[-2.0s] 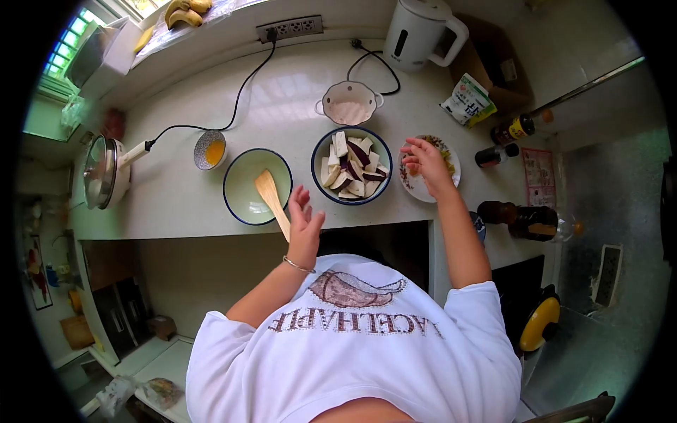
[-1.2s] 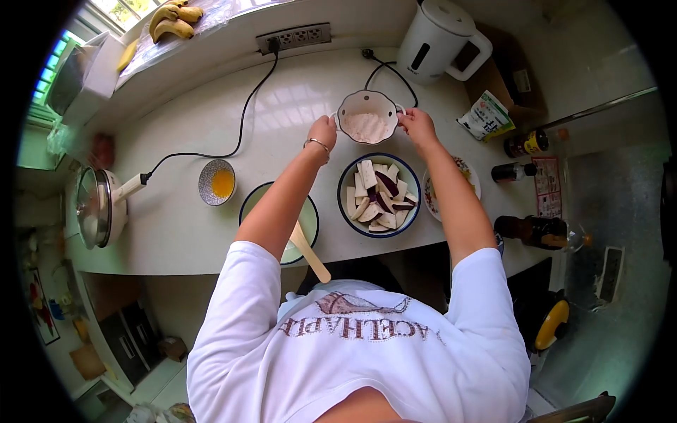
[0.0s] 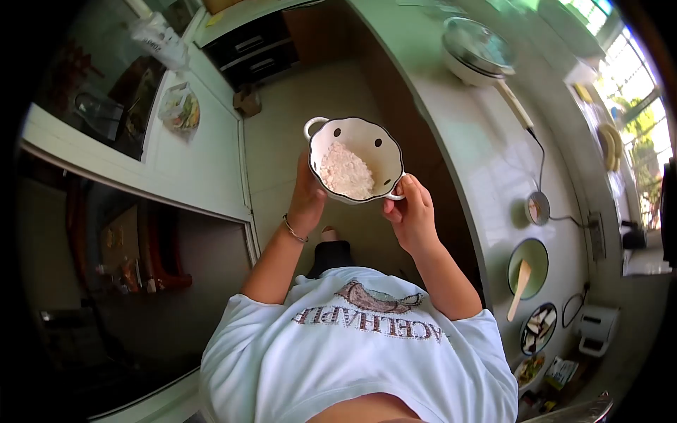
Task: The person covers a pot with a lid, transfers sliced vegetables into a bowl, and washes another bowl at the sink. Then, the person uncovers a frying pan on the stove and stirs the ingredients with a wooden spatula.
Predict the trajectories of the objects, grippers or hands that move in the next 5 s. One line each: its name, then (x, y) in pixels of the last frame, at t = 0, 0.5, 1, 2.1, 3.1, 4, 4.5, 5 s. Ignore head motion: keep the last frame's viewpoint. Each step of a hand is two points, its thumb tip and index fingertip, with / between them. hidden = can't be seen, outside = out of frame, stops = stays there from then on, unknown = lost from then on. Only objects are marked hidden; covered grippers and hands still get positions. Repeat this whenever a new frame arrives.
white polka-dot bowl with two handles: (354, 160) (230, 57) outside outside outside stops
left hand: (317, 184)/(322, 145) (232, 76)/(219, 65) (249, 0)/(236, 3) outside outside unknown
right hand: (406, 177)/(397, 192) (253, 51)/(248, 59) outside outside outside outside unknown

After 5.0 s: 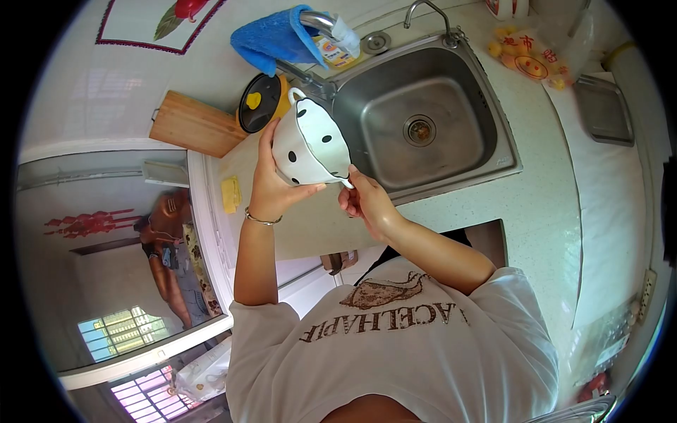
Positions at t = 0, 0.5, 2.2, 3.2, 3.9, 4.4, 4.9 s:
white polka-dot bowl with two handles: (312, 142) (318, 159) (338, 203) (413, 278) (481, 411) (497, 398) (528, 387)
blue-rimmed bowl of sliced eggplant: hidden hidden (556, 392) (556, 392) (556, 392) (562, 390) (565, 383)
left hand: (323, 187)/(280, 121) (339, 197)/(288, 157) (363, 201)/(357, 195) (453, 267)/(442, 261) (525, 398)/(523, 394) (555, 385)/(549, 384) (560, 391)/(561, 382)
right hand: (352, 168)/(344, 188) (365, 165)/(357, 183) (300, 198)/(309, 192) (380, 300)/(378, 292) outside (477, 421)/(478, 417) (511, 407)/(511, 403)

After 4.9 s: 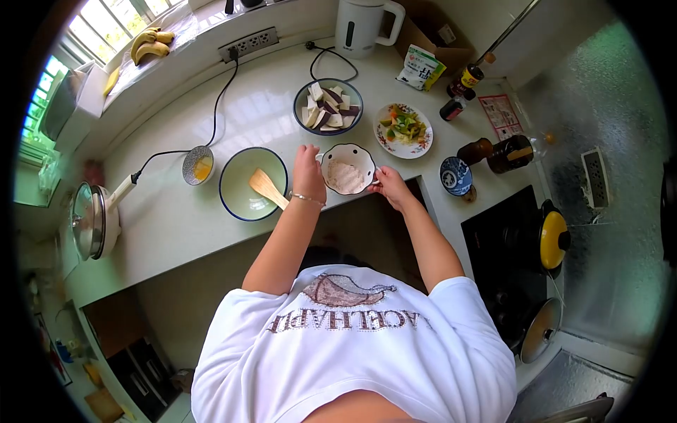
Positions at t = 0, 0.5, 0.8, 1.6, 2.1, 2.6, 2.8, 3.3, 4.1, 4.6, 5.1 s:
wooden spatula: (270, 190) (270, 190) (270, 190) (271, 199) (276, 183) (335, 161) (375, 155) (508, 242) (530, 366) (520, 413) (527, 409)
pale green bowl with blue rim: (253, 184) (253, 184) (253, 184) (253, 184) (250, 186) (265, 170) stops
left hand: (314, 150)/(312, 145) (365, 228)/(369, 210) (360, 247)/(366, 251) (263, 257)/(260, 249) (249, 219)/(246, 214) (265, 213)/(268, 209) (300, 220)/(307, 220) (407, 250)/(408, 258) (456, 350)/(449, 354) (509, 336)/(498, 343) (513, 340)/(505, 341)
right hand: (378, 170)/(373, 175) (387, 161)/(382, 163) (391, 214)/(391, 220) (295, 210)/(291, 215) (310, 200)/(304, 205) (361, 211)/(353, 200) (389, 212)/(386, 200) (490, 282)/(485, 279) (511, 393)/(510, 389) (501, 422)/(500, 420) (506, 420)/(507, 416)

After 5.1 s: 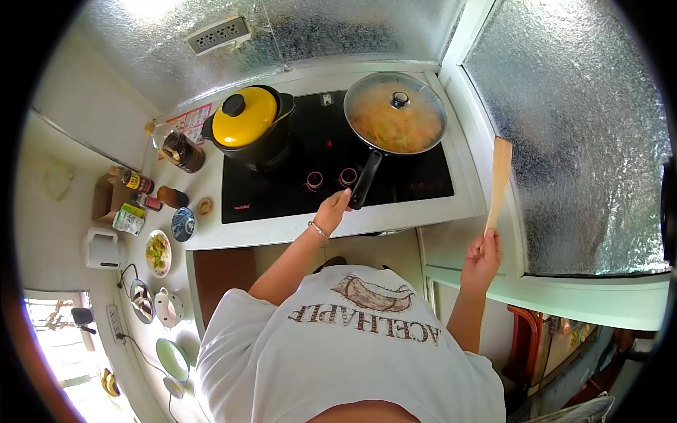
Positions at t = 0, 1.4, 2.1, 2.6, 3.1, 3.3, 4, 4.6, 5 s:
wooden spatula: (498, 186) (514, 217) (519, 232) (519, 228) (509, 213) (507, 207) (510, 209) (515, 220) (516, 237)
left hand: (348, 190)/(353, 198) (349, 190)/(354, 198) (350, 191)/(347, 191) (348, 193)/(344, 195) (365, 209)/(363, 208) (374, 210)/(373, 208) (367, 192)/(369, 197) (368, 187)/(371, 195) (361, 184)/(369, 192)
right hand: (494, 232)/(489, 229) (503, 258)/(499, 256) (507, 271)/(503, 266) (508, 267)/(504, 263) (498, 256)/(494, 252) (499, 252)/(494, 249) (502, 254)/(497, 251) (506, 262)/(501, 259) (503, 277)/(498, 271)

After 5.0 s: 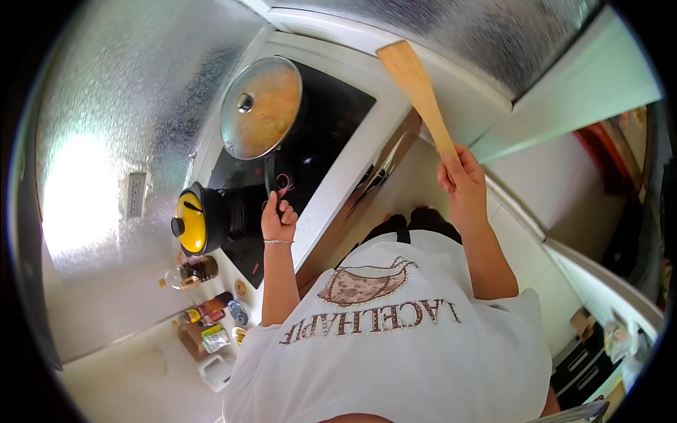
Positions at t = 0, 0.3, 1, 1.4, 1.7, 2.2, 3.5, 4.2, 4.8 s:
wooden spatula: (421, 97) (433, 137) (432, 202) (417, 217) (423, 223) hidden (449, 240) (276, 164) (271, 116)
glass pan lid with knob: (258, 107) (266, 104) (262, 101) (261, 105) (261, 101) (263, 99) (261, 107) (229, 130) (232, 125)
left hand: (273, 194)/(284, 192) (278, 184)/(282, 187) (276, 177)/(276, 183) (271, 182)/(270, 186) (270, 178)/(270, 183) (270, 177)/(269, 180) (268, 185)/(269, 195) (252, 191)/(265, 196) (264, 185)/(278, 188)
right hand: (450, 154)/(442, 151) (460, 185)/(451, 183) (444, 240)/(440, 239) (427, 249)/(425, 247) (432, 254)/(430, 252) unknown

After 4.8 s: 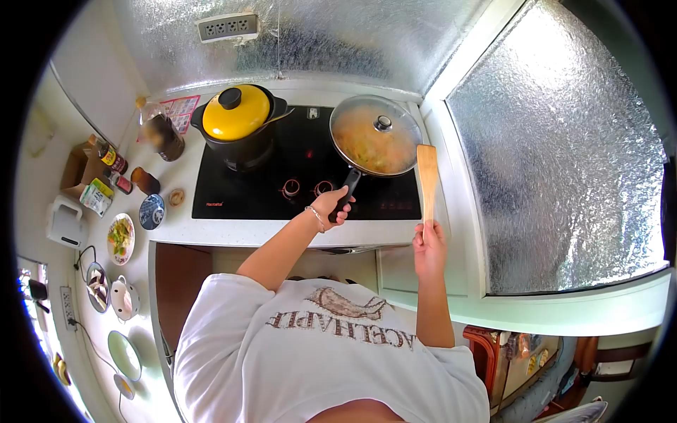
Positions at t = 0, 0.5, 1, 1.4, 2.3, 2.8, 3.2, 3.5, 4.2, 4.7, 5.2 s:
wooden spatula: (427, 183) (436, 179) (444, 176) (466, 195) (458, 209) (459, 196) (462, 193) (458, 189) (437, 165) (388, 128) (387, 152)
glass pan lid with knob: (378, 132) (382, 132) (387, 132) (390, 132) (381, 134) (401, 107) (370, 84) (358, 77) (334, 86) (205, 144) (189, 173)
left hand: (348, 187)/(353, 200) (354, 189)/(362, 202) (350, 187)/(349, 197) (398, 124)/(397, 114) (382, 130)/(381, 126) (394, 94)/(395, 88) (365, 81)/(363, 81) (350, 81)/(350, 80) (339, 88)/(340, 76) (214, 147)/(211, 131) (185, 179)/(190, 163)

